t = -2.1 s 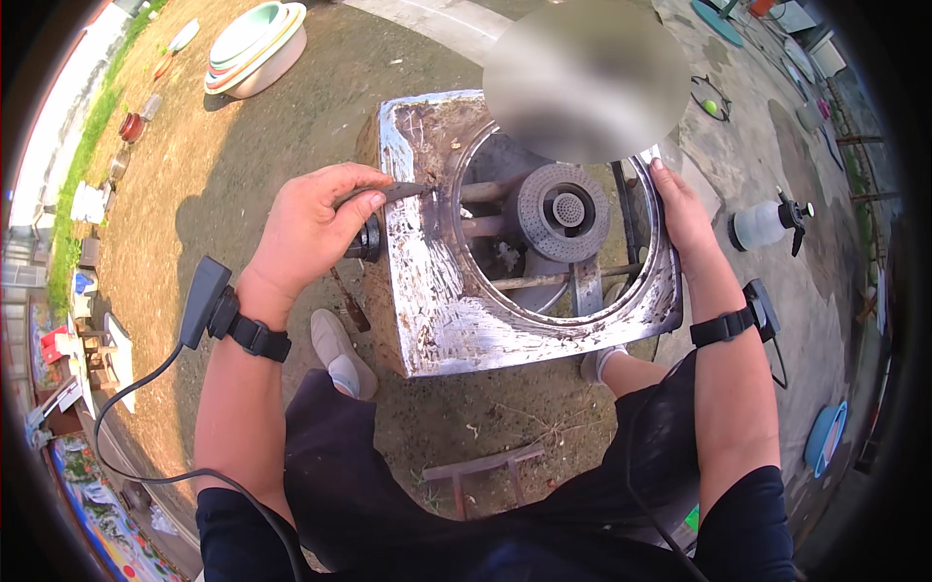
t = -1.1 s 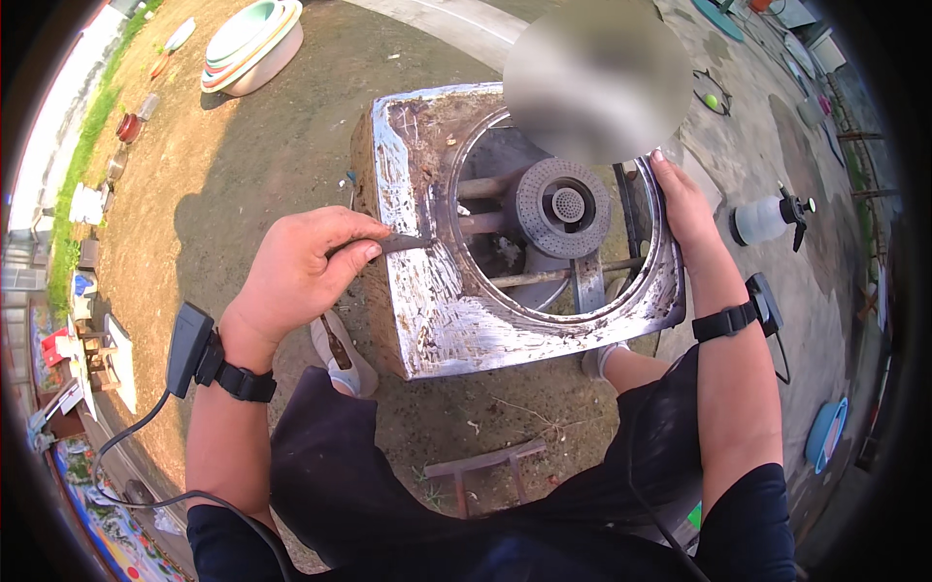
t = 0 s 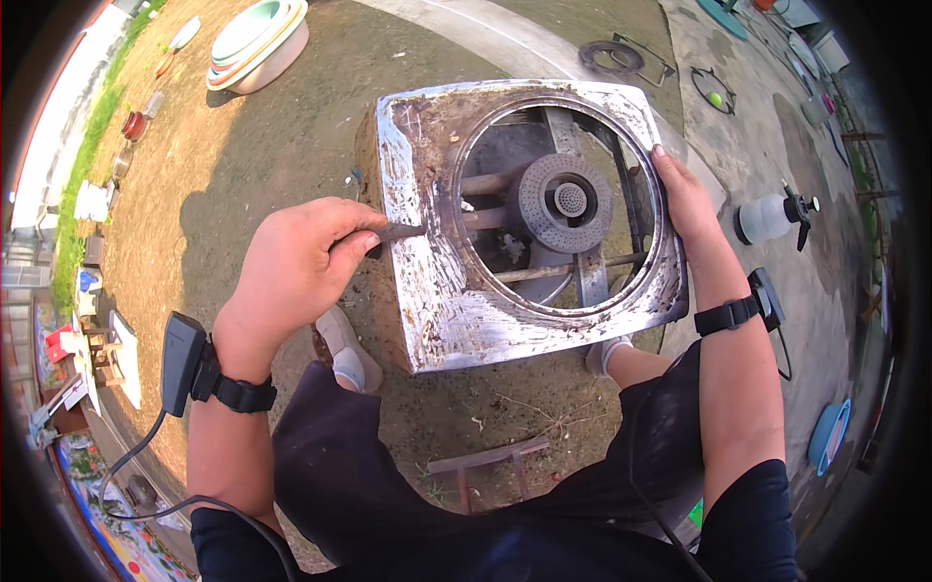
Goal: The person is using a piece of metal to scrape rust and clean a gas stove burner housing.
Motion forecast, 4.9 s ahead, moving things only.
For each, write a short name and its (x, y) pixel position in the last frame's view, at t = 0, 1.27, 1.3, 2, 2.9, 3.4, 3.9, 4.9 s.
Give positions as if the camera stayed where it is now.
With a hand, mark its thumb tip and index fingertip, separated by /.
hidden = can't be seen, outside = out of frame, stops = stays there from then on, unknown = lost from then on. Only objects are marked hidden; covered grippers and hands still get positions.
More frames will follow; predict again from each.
rusty metal sickle with long thin handle: (390, 233) (382, 176) (388, 183) (383, 157) (386, 193) (397, 229) (392, 226) (379, 271)
left hand: (367, 240)/(378, 223) (360, 194)/(365, 175) (361, 192)/(365, 174) (360, 169)/(362, 153) (366, 212)/(373, 194) (378, 240)/(383, 223) (376, 243)/(380, 225) (364, 288)/(366, 263)

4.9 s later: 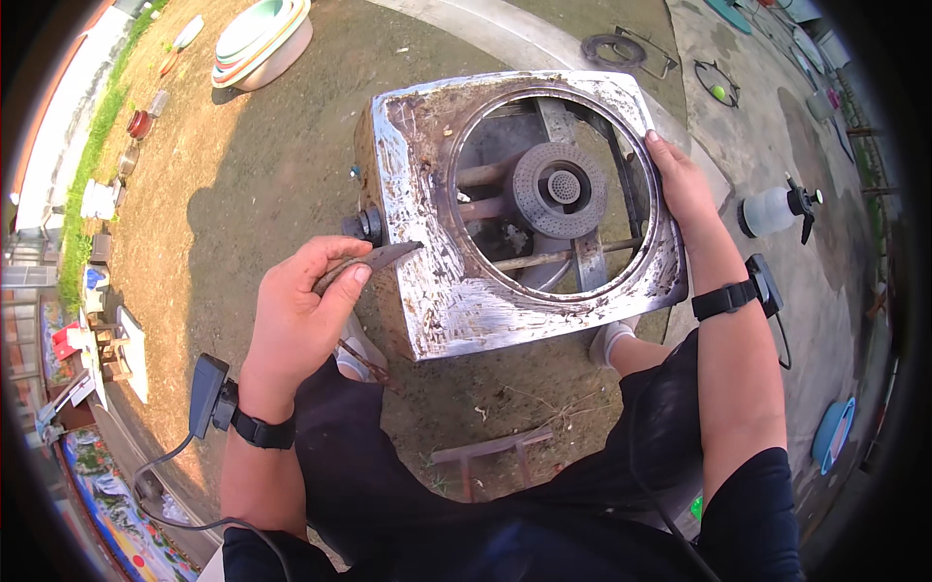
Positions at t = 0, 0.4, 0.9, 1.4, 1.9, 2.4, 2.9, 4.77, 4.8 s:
rusty metal sickle with long thin handle: (379, 258) (341, 316) (333, 330) (302, 285) (364, 187) (470, 287) (489, 323) stops
left hand: (364, 274)/(367, 250) (327, 325)/(336, 313) (317, 317)/(335, 306) (293, 350)/(334, 284) (346, 198)/(345, 178) (455, 346)/(471, 304) (508, 393)/(501, 342) (498, 387)/(494, 340) (499, 390)/(496, 344)
right hand: (648, 133)/(636, 140) (670, 118)/(670, 118) (502, 436)/(486, 367) (470, 392)/(454, 363) (586, 205)/(591, 159) (621, 149)/(646, 117) (623, 145)/(643, 114) stops

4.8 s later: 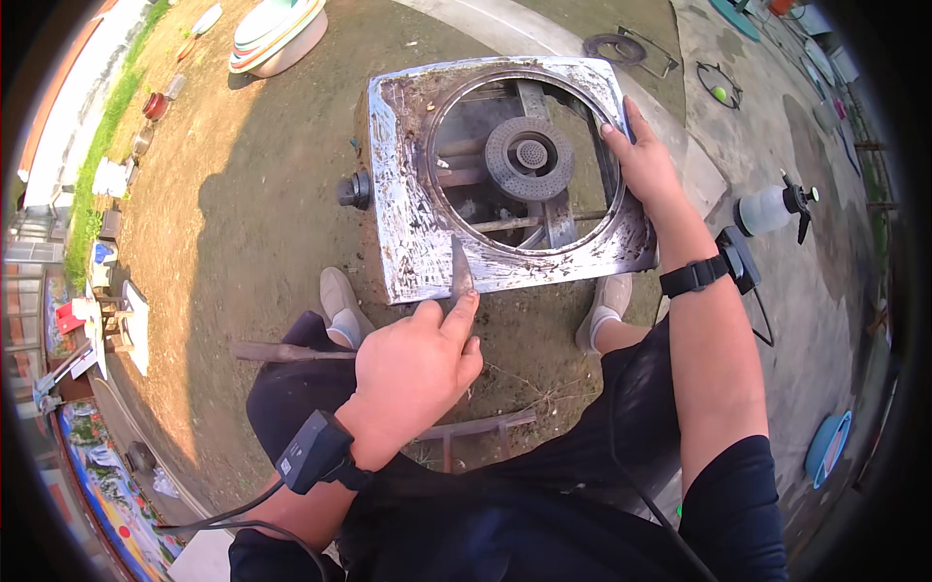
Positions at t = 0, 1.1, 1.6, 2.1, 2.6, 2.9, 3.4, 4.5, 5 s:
rusty metal sickle with long thin handle: (462, 279) (455, 269) (456, 279) (439, 267) (420, 251) (442, 260) (441, 228) (460, 243) (459, 271)
left hand: (468, 345)/(466, 300) (468, 324)/(459, 280) (467, 341)/(464, 296) (448, 331)/(445, 285) (431, 320)/(433, 276) (448, 324)/(451, 280) (456, 297)/(450, 252) (485, 315)/(471, 267) (486, 334)/(471, 288)

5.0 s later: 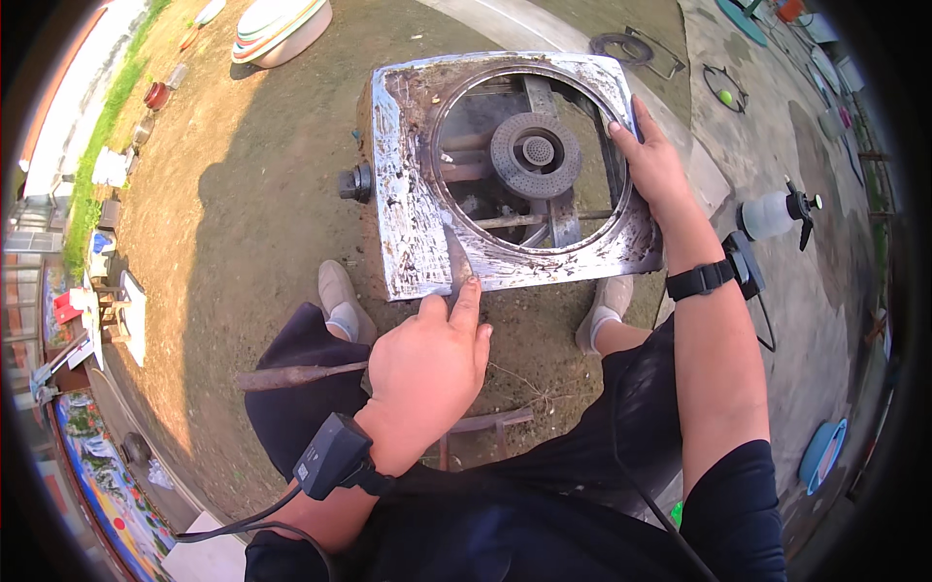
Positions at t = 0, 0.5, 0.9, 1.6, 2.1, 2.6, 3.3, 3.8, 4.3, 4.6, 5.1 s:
rusty metal sickle with long thin handle: (460, 268) (455, 250) (458, 241) (443, 213) (444, 197) (438, 209) (438, 178) (435, 197) (436, 168) (435, 162) (435, 203)
left hand: (486, 333)/(472, 286) (481, 317)/(463, 269) (486, 305)/(467, 258) (466, 273)/(450, 232) (466, 257)/(451, 213) (463, 270)/(446, 227) (441, 248)/(447, 187) (435, 259)/(445, 211) (435, 227)/(444, 176) (435, 219)/(446, 169) (431, 259)/(442, 212)

